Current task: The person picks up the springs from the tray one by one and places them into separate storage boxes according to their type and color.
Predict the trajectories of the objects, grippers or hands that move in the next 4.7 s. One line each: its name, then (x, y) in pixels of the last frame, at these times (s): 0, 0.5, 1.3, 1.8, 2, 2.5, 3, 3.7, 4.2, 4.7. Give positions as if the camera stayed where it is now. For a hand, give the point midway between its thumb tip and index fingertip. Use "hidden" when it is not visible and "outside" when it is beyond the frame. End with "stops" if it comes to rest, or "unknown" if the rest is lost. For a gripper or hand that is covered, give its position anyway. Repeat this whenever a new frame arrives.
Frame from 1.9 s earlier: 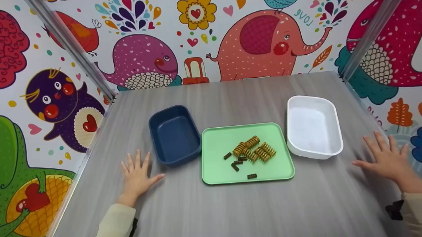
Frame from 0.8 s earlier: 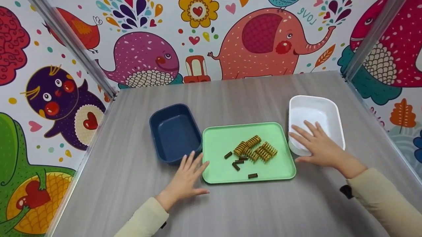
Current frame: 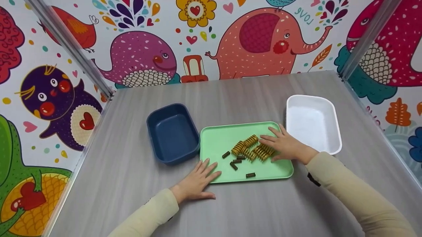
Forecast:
large gold spring: (267, 149) (268, 149) (267, 148) (267, 140) (270, 134) (287, 118) (299, 117) stops
right hand: (265, 154) (267, 152) (266, 152) (265, 145) (268, 139) (283, 123) (297, 121) (297, 122) stops

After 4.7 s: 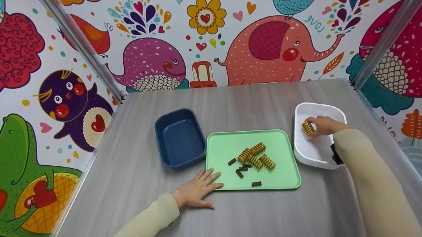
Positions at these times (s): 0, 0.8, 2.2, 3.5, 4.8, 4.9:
large gold spring: (309, 129) (307, 133) (302, 135) stops
right hand: (307, 134) (305, 137) (267, 163) (263, 167) (266, 165) (266, 164)

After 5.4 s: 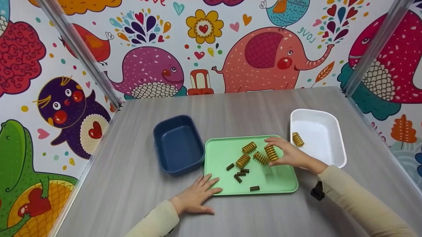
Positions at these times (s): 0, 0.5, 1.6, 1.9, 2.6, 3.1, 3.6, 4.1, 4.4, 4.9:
large gold spring: (272, 153) (286, 141) (309, 122) (312, 121) (313, 129) (313, 135) (313, 139) (324, 137) stops
right hand: (268, 158) (282, 147) (306, 125) (308, 125) (309, 134) (309, 141) (311, 145) (311, 142) (306, 135) (286, 132)

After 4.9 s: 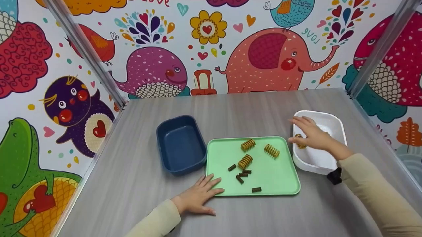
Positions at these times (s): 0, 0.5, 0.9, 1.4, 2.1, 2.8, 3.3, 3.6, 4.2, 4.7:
large gold spring: (272, 151) (272, 151) (272, 151) (269, 155) (267, 162) (270, 159) (276, 149) (291, 140) (316, 143) (313, 150)
right hand: (288, 134) (267, 147) (267, 153) (264, 157) (260, 167) (261, 161) (268, 152) (284, 144) (308, 145) (307, 156)

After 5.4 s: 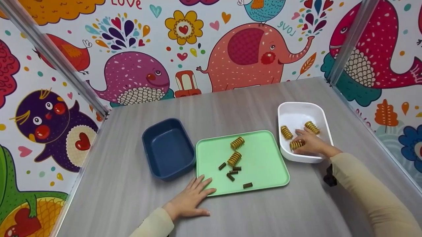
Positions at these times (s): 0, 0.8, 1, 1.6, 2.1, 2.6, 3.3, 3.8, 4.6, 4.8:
large gold spring: (237, 143) (237, 143) (237, 143) (237, 143) (237, 143) (237, 143) (243, 146) (244, 147) (244, 141) (246, 137)
right hand: (294, 151) (291, 146) (288, 145) (258, 153) (243, 148) (239, 146) (241, 151) (241, 152) (241, 146) (243, 142)

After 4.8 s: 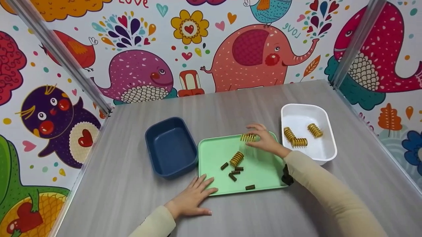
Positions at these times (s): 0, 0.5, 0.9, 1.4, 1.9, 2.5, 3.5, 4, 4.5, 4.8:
large gold spring: (249, 138) (265, 120) (280, 108) (291, 105) (296, 115) (294, 122) stops
right hand: (246, 142) (261, 124) (276, 113) (288, 108) (293, 119) (291, 128) (292, 127) (279, 120) (253, 142) (242, 149)

